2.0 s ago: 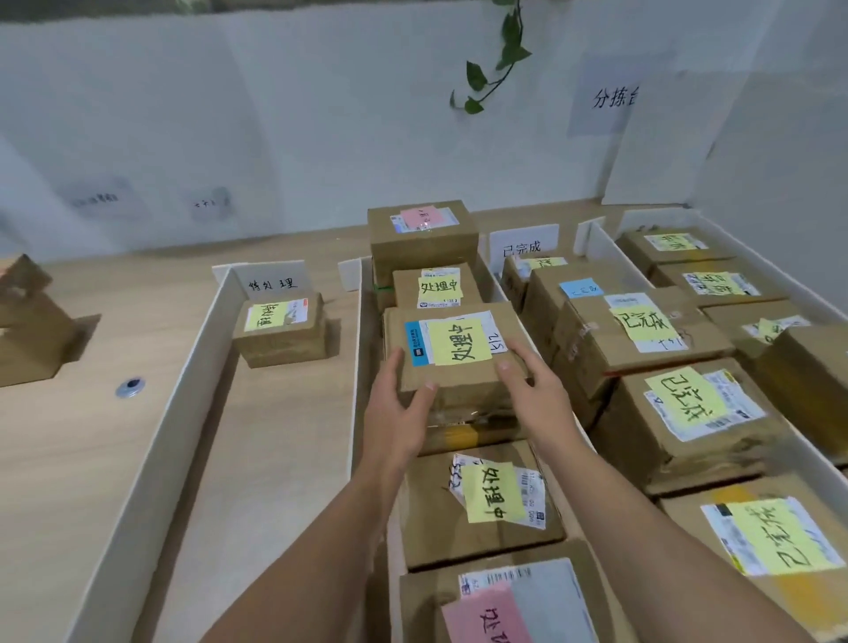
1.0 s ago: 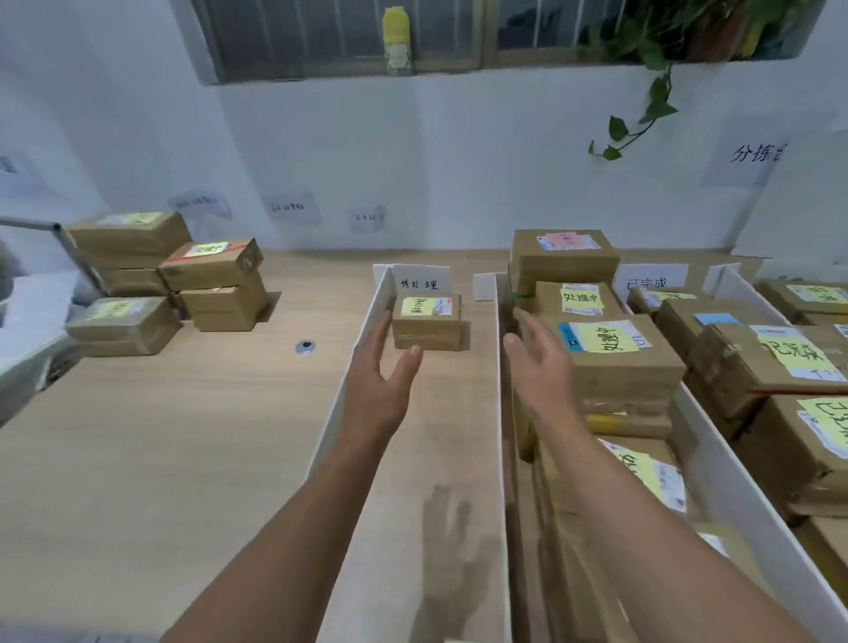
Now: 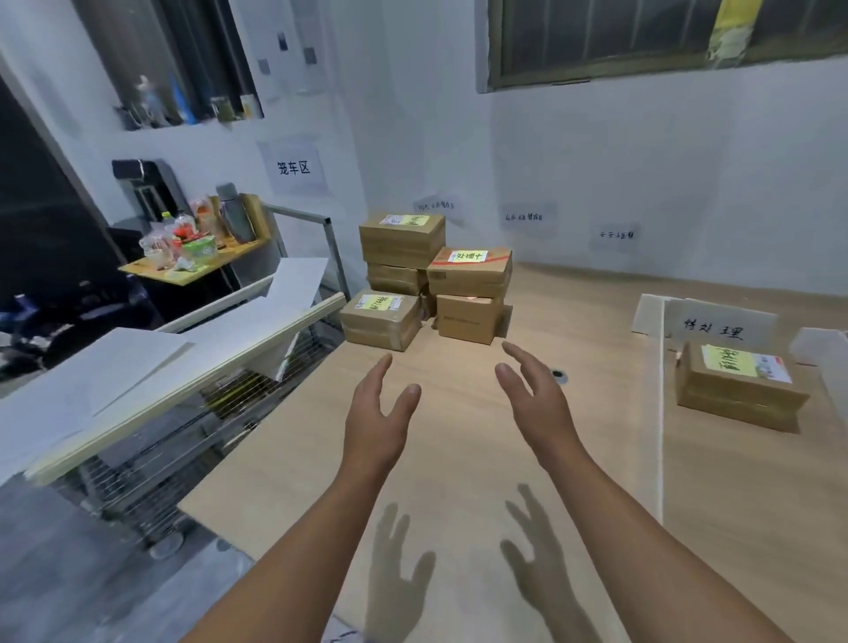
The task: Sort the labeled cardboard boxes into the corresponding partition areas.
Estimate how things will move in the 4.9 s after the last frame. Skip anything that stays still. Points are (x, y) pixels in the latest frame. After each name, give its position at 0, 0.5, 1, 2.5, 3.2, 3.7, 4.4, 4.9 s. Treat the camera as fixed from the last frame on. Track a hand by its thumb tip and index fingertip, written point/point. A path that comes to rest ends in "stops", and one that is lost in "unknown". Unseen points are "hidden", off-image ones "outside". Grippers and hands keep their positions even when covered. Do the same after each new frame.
cardboard box with scribbled label and yellow note: (403, 239) (403, 239) (403, 239) (406, 233) (625, 440) (788, 493) (787, 445) (745, 438)
left hand: (414, 381)/(389, 349) (375, 287)/(360, 265) (359, 224)/(353, 209) (360, 227)/(357, 211) (532, 424)/(526, 384) (700, 481)/(690, 431) (757, 434)/(725, 397) (734, 424)/(710, 397)
right hand: (498, 362)/(500, 340) (447, 284)/(449, 271) (404, 230)/(412, 223) (417, 231)/(425, 215) (674, 499)/(713, 470) outside outside (830, 444)/(843, 430)

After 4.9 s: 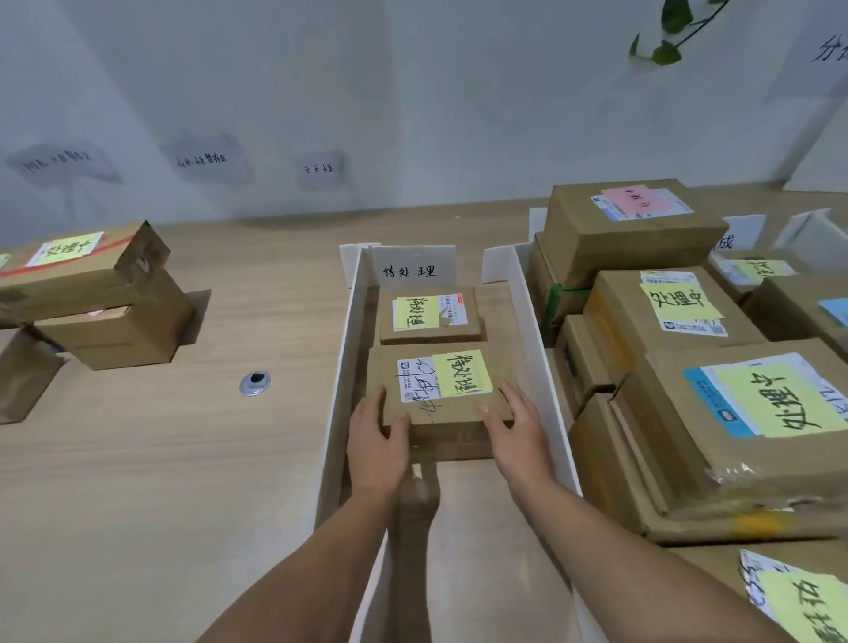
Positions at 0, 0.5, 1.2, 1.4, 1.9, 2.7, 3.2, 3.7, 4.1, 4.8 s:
cardboard box with scribbled label and yellow note: (441, 395) (436, 379) stops
cardboard box with red stripe: (77, 269) (77, 269) (77, 269) (77, 269) (77, 269) (77, 269) (64, 266) (96, 265) (48, 274) (39, 611)
left hand: (400, 411)/(379, 382) (400, 392)/(378, 367) (164, 451)/(144, 394) outside outside outside outside outside outside outside
right hand: (483, 400)/(497, 375) (477, 384)/(491, 361) (300, 430)/(320, 383) (83, 502)/(123, 434) outside outside (41, 269)/(74, 251) (82, 260)/(108, 242) (25, 287)/(59, 257) outside

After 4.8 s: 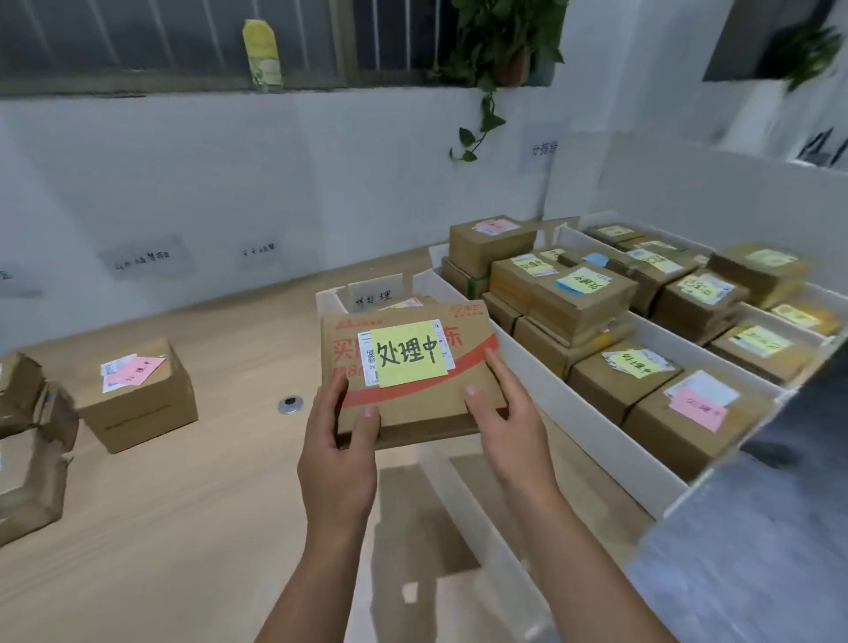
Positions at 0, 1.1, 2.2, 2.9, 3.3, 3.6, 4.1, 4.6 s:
cardboard box with red stripe: (411, 369) (688, 364) (627, 351) stops
left hand: (365, 406)/(343, 369) (681, 375)/(668, 347) (663, 358)/(638, 344) (655, 358)/(628, 344) (655, 337)/(624, 321) (587, 411)/(549, 390) (412, 595)/(334, 594) (140, 583)/(52, 579)
right hand: (467, 383)/(483, 344) (767, 376)/(781, 350) (685, 335)/(678, 310) (682, 337)/(667, 320) (677, 312)/(660, 295) (612, 363)/(588, 342) (450, 487)/(421, 458) (228, 488)/(212, 461)

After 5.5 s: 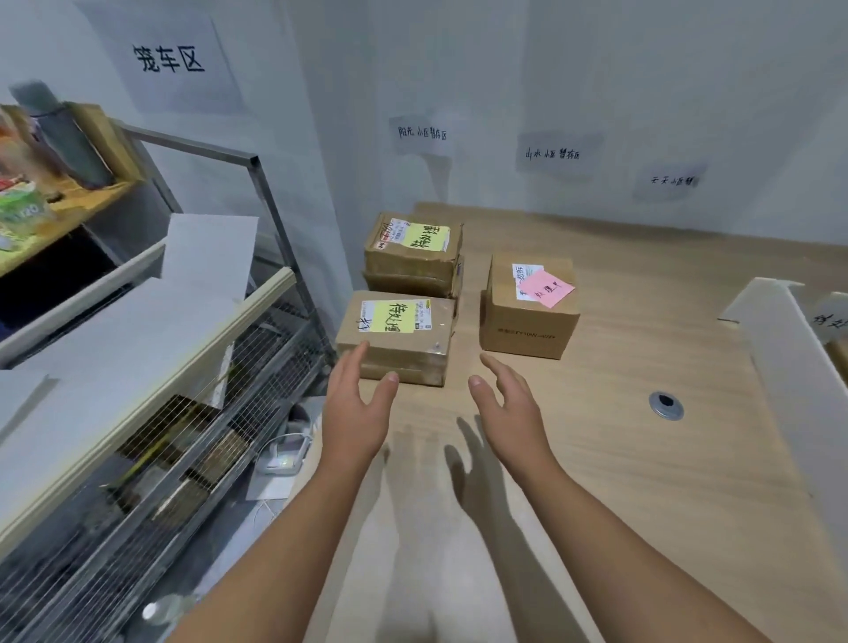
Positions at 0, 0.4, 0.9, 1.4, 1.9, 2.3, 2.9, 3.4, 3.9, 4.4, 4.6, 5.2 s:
flat taped cardboard box with yellow note: (396, 334) (400, 334) (406, 342) (444, 422) (503, 538) (575, 577) (795, 633) outside outside outside outside outside
left hand: (390, 371)/(365, 335) (371, 331)/(355, 309) (372, 336)/(356, 316) (408, 428)/(392, 395) (475, 574)/(451, 519) outside/(526, 625) outside outside outside outside outside outside
right hand: (476, 376)/(481, 351) (437, 335)/(447, 317) (424, 336)/(445, 313) (473, 436)/(496, 400) (566, 607)/(588, 553) outside outside outside outside outside outside outside

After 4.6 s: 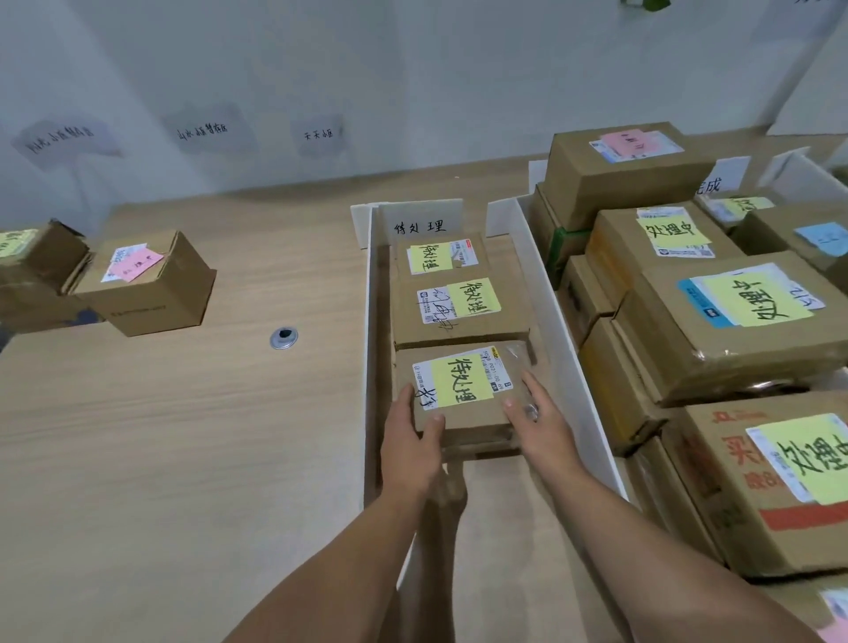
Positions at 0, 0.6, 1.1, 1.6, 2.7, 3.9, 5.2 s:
small cardboard box with tilted pink note: (146, 282) (146, 282) (146, 282) (146, 282) (141, 278) (61, 420) outside
left hand: (436, 412)/(406, 379) (434, 397)/(407, 363) (147, 404)/(124, 358) outside (95, 273)/(83, 261) outside outside
right hand: (505, 395)/(520, 364) (504, 379)/(522, 346) (287, 376)/(311, 337) (44, 377)/(73, 337) (136, 263)/(158, 247) (67, 467)/(107, 403) outside

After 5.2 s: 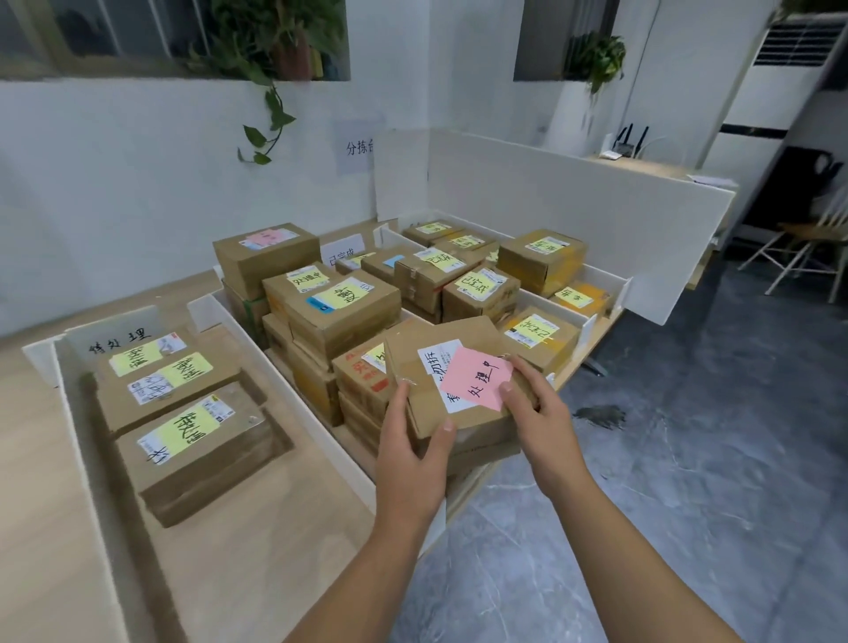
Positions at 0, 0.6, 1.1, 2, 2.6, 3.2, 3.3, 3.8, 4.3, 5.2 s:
small cardboard box with tilted pink note: (461, 388) (509, 376) (500, 370) (518, 371) (513, 375) hidden hidden hidden hidden hidden
left hand: (452, 417)/(408, 375) (505, 406)/(462, 378) (494, 383)/(446, 368) (479, 378)/(437, 358) (206, 483)/(98, 469) unknown
right hand: (504, 377)/(510, 354) (529, 358)/(522, 342) (510, 348)/(498, 332) (520, 317)/(507, 297) (301, 370)/(277, 336) outside outside outside outside outside

